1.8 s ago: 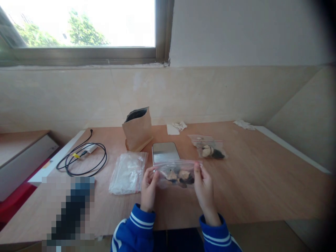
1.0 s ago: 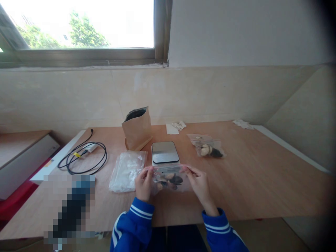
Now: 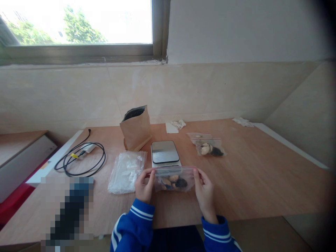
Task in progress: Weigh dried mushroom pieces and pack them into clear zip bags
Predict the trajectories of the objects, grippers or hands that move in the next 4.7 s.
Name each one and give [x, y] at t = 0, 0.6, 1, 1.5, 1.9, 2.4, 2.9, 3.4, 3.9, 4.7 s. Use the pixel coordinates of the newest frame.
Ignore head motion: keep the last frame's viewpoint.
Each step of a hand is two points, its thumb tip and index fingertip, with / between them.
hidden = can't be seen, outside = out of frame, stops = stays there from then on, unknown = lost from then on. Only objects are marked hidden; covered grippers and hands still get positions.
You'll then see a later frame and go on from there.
left hand: [155, 172]/[156, 171] [155, 173]/[157, 169] [155, 174]/[156, 172] [157, 174]/[157, 173] [157, 174]/[156, 174] [160, 174]/[159, 174] [159, 175]/[158, 176] [163, 177]/[162, 178] stops
right hand: [195, 171]/[191, 170] [197, 171]/[192, 170] [195, 171]/[191, 168] [190, 172]/[188, 170] [190, 172]/[189, 171] [186, 173]/[183, 171] [186, 173]/[185, 173] [183, 176]/[180, 173] [182, 175]/[180, 175] [178, 178]/[176, 178]

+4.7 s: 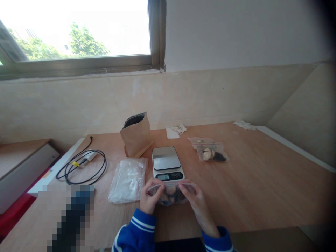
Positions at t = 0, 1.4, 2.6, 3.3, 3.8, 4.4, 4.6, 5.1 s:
clear zip bag of dried mushrooms: [172, 194] [170, 196] [169, 196] [205, 176] [213, 161] stops
brown kraft paper pouch: [136, 135] [136, 135] [136, 135] [136, 135] [136, 135] [148, 156] stops
left hand: [163, 185]/[164, 187] [167, 188]/[167, 188] [167, 188]/[166, 189] [144, 173]/[147, 166] [136, 152]/[127, 146] [133, 158]/[134, 151] stops
right hand: [180, 186]/[178, 185] [175, 190]/[171, 188] [176, 187]/[172, 190] [226, 162]/[212, 172] [216, 155]/[224, 151] [157, 163]/[150, 156] [155, 168]/[150, 168] unknown

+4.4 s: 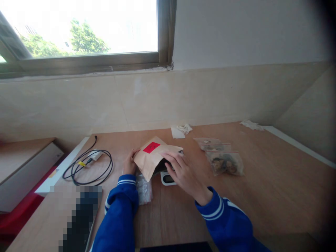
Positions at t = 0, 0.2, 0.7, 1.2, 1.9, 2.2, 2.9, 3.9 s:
brown kraft paper pouch: [154, 156] [154, 156] [154, 158] [155, 159] [153, 153] [151, 145] stops
handful of dried mushroom pieces: hidden hidden hidden hidden [164, 156] [174, 148] [170, 157] [172, 158]
right hand: [167, 164]/[160, 157] [164, 169]/[159, 169] unknown

